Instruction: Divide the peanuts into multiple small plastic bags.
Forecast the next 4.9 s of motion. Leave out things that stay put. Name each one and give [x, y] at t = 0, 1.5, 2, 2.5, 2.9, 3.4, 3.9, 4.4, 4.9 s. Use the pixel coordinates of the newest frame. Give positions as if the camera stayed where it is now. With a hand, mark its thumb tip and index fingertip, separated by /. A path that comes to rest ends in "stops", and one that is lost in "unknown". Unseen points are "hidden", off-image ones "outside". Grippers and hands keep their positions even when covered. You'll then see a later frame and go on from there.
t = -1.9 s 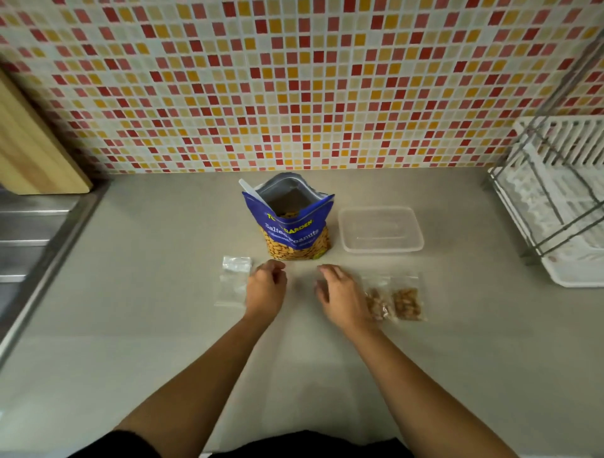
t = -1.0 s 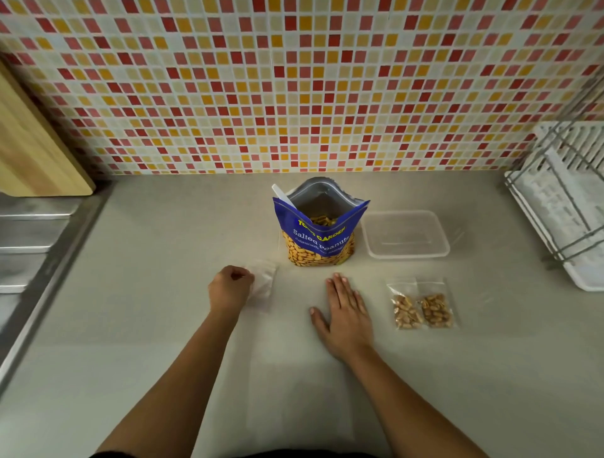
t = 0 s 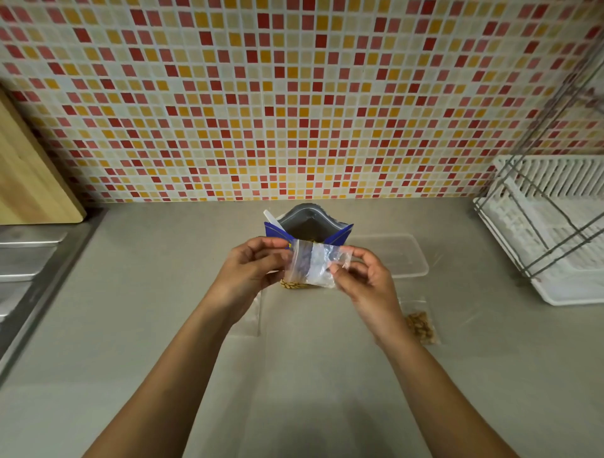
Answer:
small clear zip bag: [316, 263] [319, 244] [339, 236] [341, 247] [338, 244] [338, 245] [338, 248] [360, 233] [344, 227]
white plastic spoon: [273, 220] [273, 220] [273, 220] [293, 227] [291, 230] [295, 232] [301, 231] [298, 221] [277, 213]
left hand: [285, 253]/[291, 245] [294, 237]/[301, 236] [280, 206]/[258, 196] [290, 206]/[286, 206] [285, 211]/[285, 219] [287, 211]/[289, 218] [285, 205]/[287, 211] [267, 196]/[273, 203] [241, 187]/[244, 192]
right hand: [329, 268]/[334, 251] [298, 265]/[314, 205] [322, 233]/[336, 206] [324, 241]/[336, 224] [323, 244]/[335, 225] [323, 248]/[336, 227] [324, 254]/[335, 229] [342, 231]/[356, 209] [322, 232]/[337, 205]

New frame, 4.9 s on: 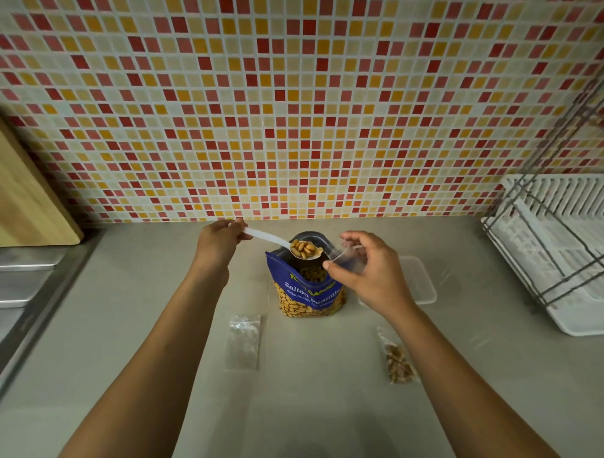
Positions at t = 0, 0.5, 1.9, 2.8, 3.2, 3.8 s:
small clear zip bag: [347, 262] [330, 253] [347, 272] [370, 270] [365, 268] [340, 256]
white plastic spoon: [277, 241] [296, 216] [306, 261] [299, 254] [286, 252] [292, 218]
left hand: [239, 216]/[242, 220] [275, 174]/[281, 184] [284, 234]/[296, 242] [262, 226]/[269, 232] [243, 231]/[252, 236] [266, 177]/[273, 188]
right hand: [324, 264]/[339, 235] [306, 259]/[324, 233] [328, 270]/[342, 249] [349, 259]/[362, 237] [341, 258]/[358, 235] [310, 258]/[331, 230]

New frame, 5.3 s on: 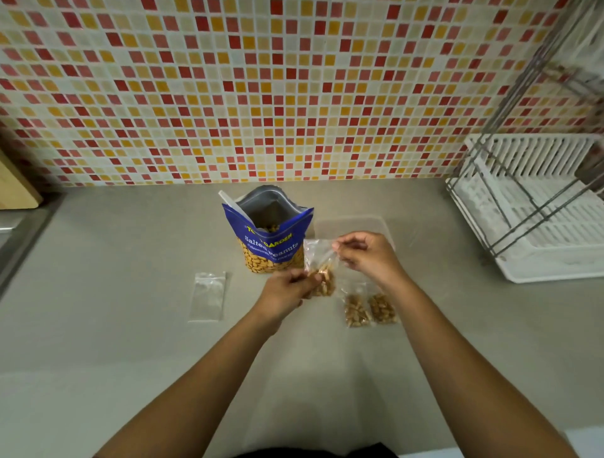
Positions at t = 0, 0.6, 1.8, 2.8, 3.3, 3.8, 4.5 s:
small clear zip bag: [322, 268] [327, 303] stops
small clear zip bag: [208, 297] [208, 297] [233, 304] [260, 304] [266, 244] [270, 232] [265, 202]
left hand: [320, 277]/[317, 286] [313, 300]/[303, 295] [228, 276]/[231, 271] [247, 286]/[253, 282] [244, 253]/[250, 237] [242, 218]/[257, 222] [231, 194]/[239, 196]
right hand: [332, 246]/[333, 243] [333, 274]/[340, 267] [235, 302]/[240, 288] [255, 293]/[257, 282] [274, 248]/[298, 215] [288, 234]/[316, 192] [268, 215]/[302, 158]

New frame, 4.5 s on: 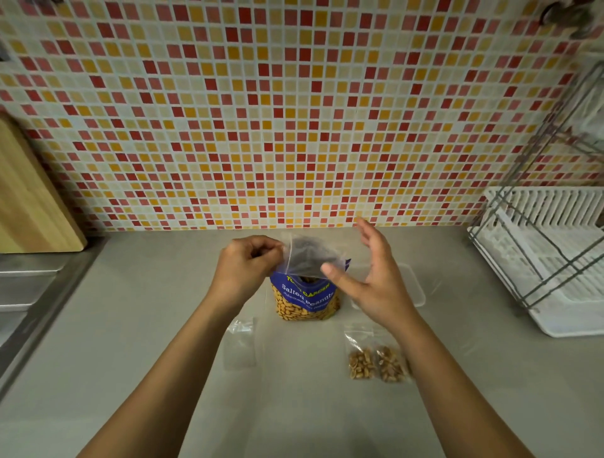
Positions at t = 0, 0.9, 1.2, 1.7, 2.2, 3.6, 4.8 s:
small clear zip bag: [314, 257] [346, 263] [338, 271] [339, 280] [343, 280] [326, 259] [341, 275]
white plastic spoon: hidden [285, 261] [301, 263] [301, 265] [301, 266] [272, 234] [303, 266]
left hand: [280, 248]/[288, 250] [281, 241]/[280, 239] [299, 238]/[291, 236] [289, 248]/[287, 257] [288, 239]/[292, 249] [242, 206]/[236, 204] [299, 241]/[294, 244]
right hand: [318, 270]/[347, 217] [327, 257]/[339, 234] [321, 273]/[332, 252] [324, 274]/[334, 259] [328, 277]/[337, 257] [304, 269]/[322, 242] [325, 274]/[337, 255]

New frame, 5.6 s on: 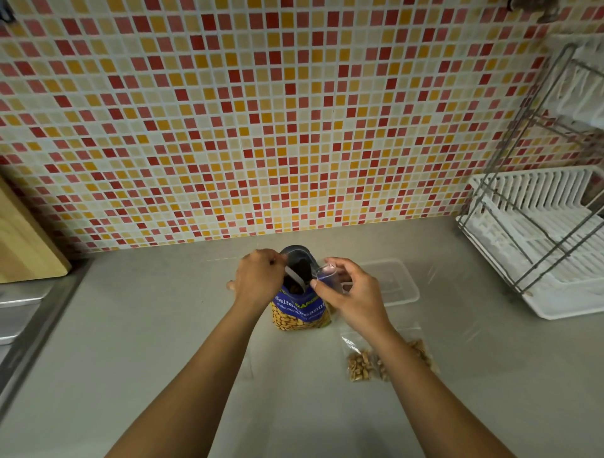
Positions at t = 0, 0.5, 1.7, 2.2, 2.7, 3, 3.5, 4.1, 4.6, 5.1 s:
small clear zip bag: [329, 281] [335, 283] [320, 267] [322, 270] [336, 275] [335, 275] [351, 328] [339, 358] [334, 361] [334, 361]
white plastic spoon: [293, 275] [292, 269] [255, 246] [287, 227] [265, 269] stops
left hand: [285, 253]/[289, 266] [267, 243]/[275, 255] [217, 224]/[227, 234] [271, 188]/[271, 200] [270, 249]/[260, 242] [319, 287]/[314, 264] [353, 347]/[358, 349] [327, 362]/[317, 358] [236, 334]/[233, 322] [232, 336]/[233, 339]
right hand: [313, 282]/[324, 260] [322, 282]/[332, 260] [302, 277]/[319, 243] [301, 273]/[317, 243] [325, 252]/[340, 240] [325, 246]/[340, 235] [357, 304]/[358, 300] [341, 332]/[344, 324] [275, 386]/[283, 366] [261, 390]/[282, 346]

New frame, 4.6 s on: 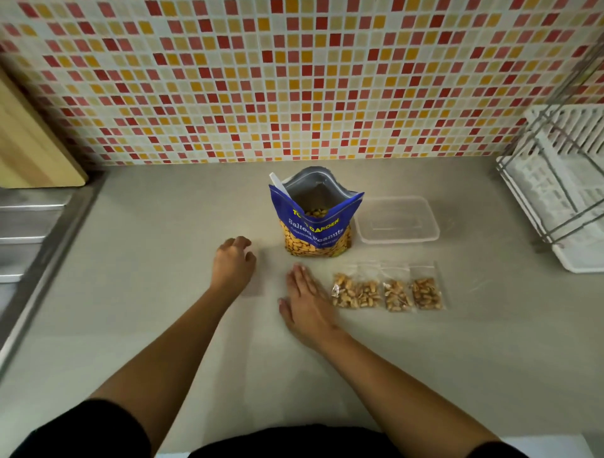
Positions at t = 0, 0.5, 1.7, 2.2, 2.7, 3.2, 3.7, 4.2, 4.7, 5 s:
small clear zip bag: [251, 274] [252, 269] [329, 216] [320, 197] [333, 201] [356, 208] [352, 208] [355, 211] [364, 197] [351, 191]
white plastic spoon: [278, 184] [278, 184] [278, 184] [282, 186] [286, 188] [290, 189] [305, 202] [308, 193] [292, 185] [271, 172]
left hand: [247, 254]/[245, 243] [244, 256]/[245, 259] [293, 209]/[303, 204] [285, 187]/[291, 184] [306, 179]/[308, 179] [287, 172]/[280, 172] [289, 181]/[300, 188] [285, 172]/[295, 176] [259, 162]/[267, 166] [238, 148]/[241, 149]
right hand: [283, 303]/[291, 288] [269, 304]/[292, 269] [340, 219]/[345, 195] [323, 215]/[347, 155] [310, 217]/[321, 177] [337, 205]/[350, 184] [334, 212]/[348, 185] [336, 218]/[351, 186] [343, 203]/[365, 168] [326, 204]/[349, 169]

